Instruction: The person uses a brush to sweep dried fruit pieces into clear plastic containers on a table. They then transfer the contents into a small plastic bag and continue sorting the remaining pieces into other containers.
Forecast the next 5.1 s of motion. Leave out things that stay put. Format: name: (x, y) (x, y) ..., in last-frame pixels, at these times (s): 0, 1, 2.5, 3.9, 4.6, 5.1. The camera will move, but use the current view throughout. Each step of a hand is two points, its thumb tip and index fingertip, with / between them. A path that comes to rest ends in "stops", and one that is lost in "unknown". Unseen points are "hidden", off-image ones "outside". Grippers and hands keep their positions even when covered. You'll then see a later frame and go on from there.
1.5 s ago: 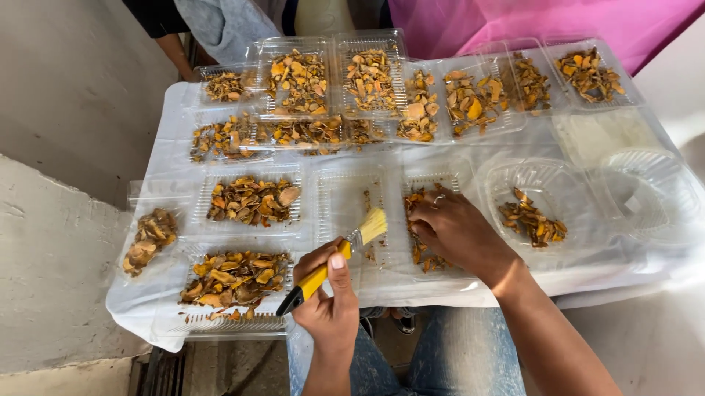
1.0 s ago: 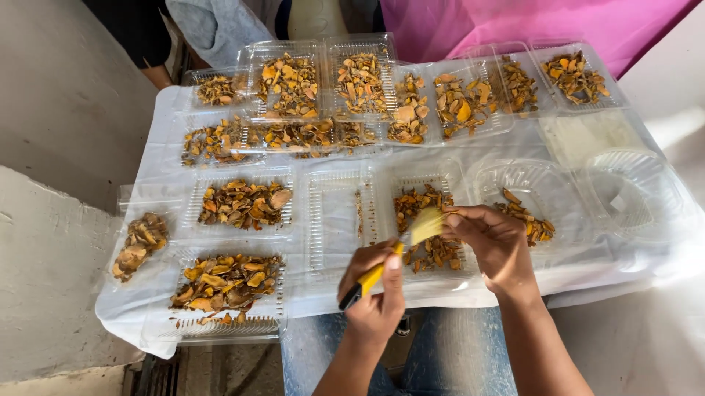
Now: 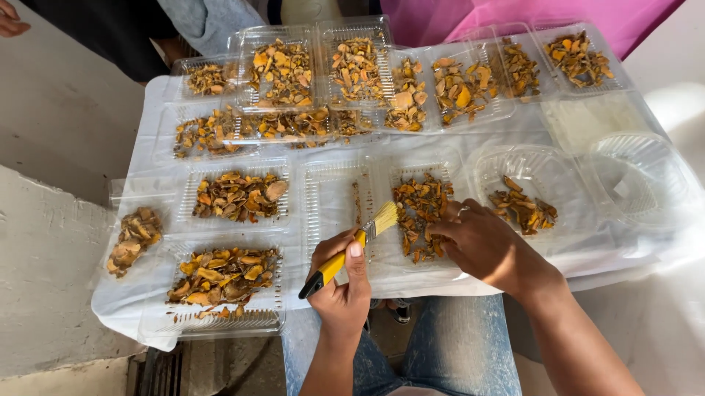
yellow-handled paintbrush: (350, 250) (359, 253) (397, 257) (384, 260) (370, 249) (360, 253)
left hand: (357, 251)/(352, 238) (364, 254)/(360, 243) (404, 256)/(400, 247) (390, 261)/(381, 250) (377, 251)/(375, 239) (366, 255)/(363, 244)
right hand: (446, 242)/(431, 235) (536, 212)/(532, 201) (467, 208)/(471, 199) (444, 216)/(441, 213) (541, 217)/(529, 204) (443, 212)/(444, 214)

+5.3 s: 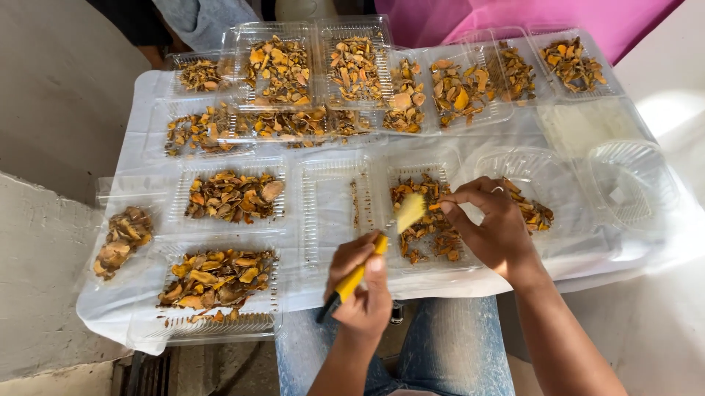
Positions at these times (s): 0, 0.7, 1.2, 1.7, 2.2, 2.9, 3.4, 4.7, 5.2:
yellow-handled paintbrush: (372, 256) (363, 251) (352, 253) (364, 248) (374, 245) (387, 231) (377, 240) (397, 262) (358, 249)
dried orange slice: hidden hidden hidden hidden (434, 196) (435, 211) (524, 175) hidden hidden
left hand: (382, 261)/(375, 249) (370, 255)/(360, 243) (356, 256)/(349, 244) (368, 253)/(364, 239) (379, 250)/(373, 238) (391, 231)/(392, 222) (386, 241)/(384, 231) (405, 265)/(398, 257) (365, 253)/(361, 239)
right hand: (448, 207)/(445, 202) (535, 208)/(522, 191) (432, 206)/(435, 210) (430, 204)/(436, 209) (438, 202)/(436, 195) (441, 217)/(437, 209) (522, 186)/(526, 177) (439, 212)/(436, 208) (524, 208)/(526, 211)

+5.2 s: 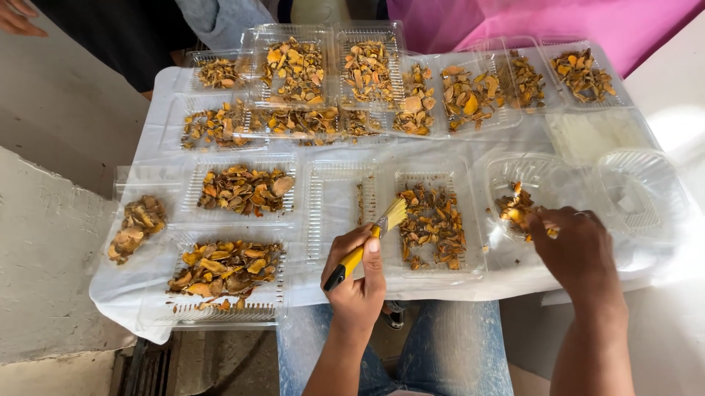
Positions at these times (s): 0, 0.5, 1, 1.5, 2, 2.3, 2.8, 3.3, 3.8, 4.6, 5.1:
yellow-handled paintbrush: (367, 243) (347, 249) (393, 251) (359, 245) (342, 247) (348, 244) (352, 246) (393, 256) (375, 251) (364, 255) (387, 249)
dried orange slice: hidden hidden hidden hidden hidden hidden hidden (449, 211) (539, 216) hidden hidden
left hand: (374, 247)/(371, 234) (356, 252)/(350, 240) (394, 258)/(389, 248) (367, 248)/(361, 236) (348, 249)/(341, 236) (354, 246)/(349, 235) (359, 247)/(352, 236) (402, 259)/(398, 250) (382, 253)/(378, 243) (371, 259)/(367, 248) (397, 251)/(394, 242)
right hand: (533, 214)/(534, 217) (417, 209)/(418, 204) (451, 220)/(444, 203) (545, 218)/(544, 202) (426, 210)/(403, 199) (417, 216)/(414, 216) (426, 208)/(419, 204) (452, 221)/(451, 207) (542, 220)/(544, 212) (437, 230)/(433, 230) (454, 236)/(453, 234)

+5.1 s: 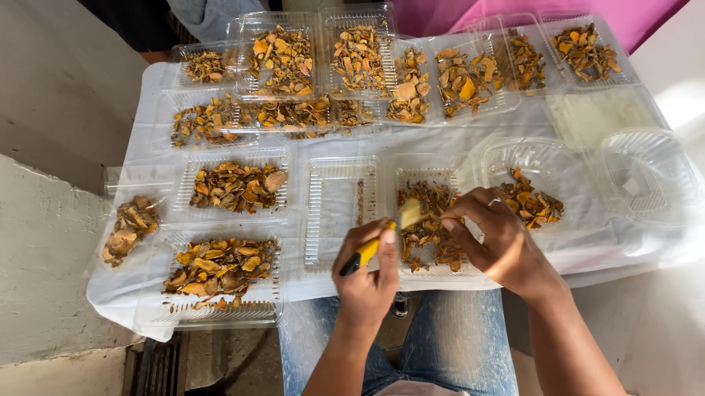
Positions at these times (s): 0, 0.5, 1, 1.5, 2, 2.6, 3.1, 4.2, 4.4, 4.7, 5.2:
yellow-handled paintbrush: (381, 238) (360, 241) (359, 245) (385, 250) (367, 245) (363, 242) (389, 248) (370, 245) (375, 244) (371, 238) (355, 235)
clear clamshell container of dried pieces: (388, 217) (388, 217) (388, 217) (388, 217) (388, 217) (388, 217) (388, 217) (388, 217) (388, 217) (387, 207) (382, 196)
dried orange slice: hidden hidden hidden (443, 208) (558, 188) hidden hidden hidden hidden hidden hidden
dried orange slice: hidden hidden hidden hidden hidden hidden (445, 201) (538, 181) hidden hidden hidden
left hand: (391, 240)/(389, 231) (368, 242)/(363, 232) (365, 246)/(360, 235) (390, 254)/(387, 246) (374, 247)/(371, 237) (370, 242)/(367, 234) (393, 253)/(390, 244) (374, 247)/(372, 239) (381, 247)/(377, 235) (376, 240)/(373, 230) (360, 233)/(356, 223)
right hand: (451, 222)/(449, 221) (493, 202)/(479, 191) (424, 210)/(423, 208) (450, 211)/(447, 204) (560, 192)/(558, 185) (433, 225)/(433, 221) (452, 211)/(449, 210) (551, 192)/(550, 184) (527, 213)/(520, 194) (460, 271)/(460, 256) (508, 262)/(507, 253)

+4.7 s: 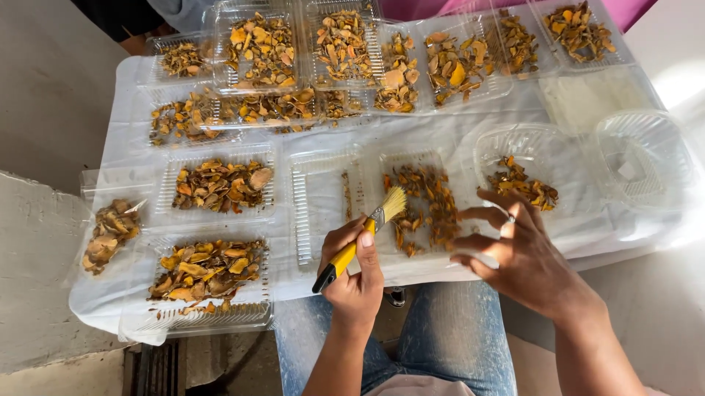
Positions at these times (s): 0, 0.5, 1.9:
yellow-handled paintbrush: (360, 239) (344, 237) (397, 262)
left hand: (365, 241)/(362, 230) (349, 234)/(345, 224) (398, 265)/(391, 254)
right hand: (454, 267)/(453, 252) (502, 255)/(501, 246) (467, 214)/(465, 211)

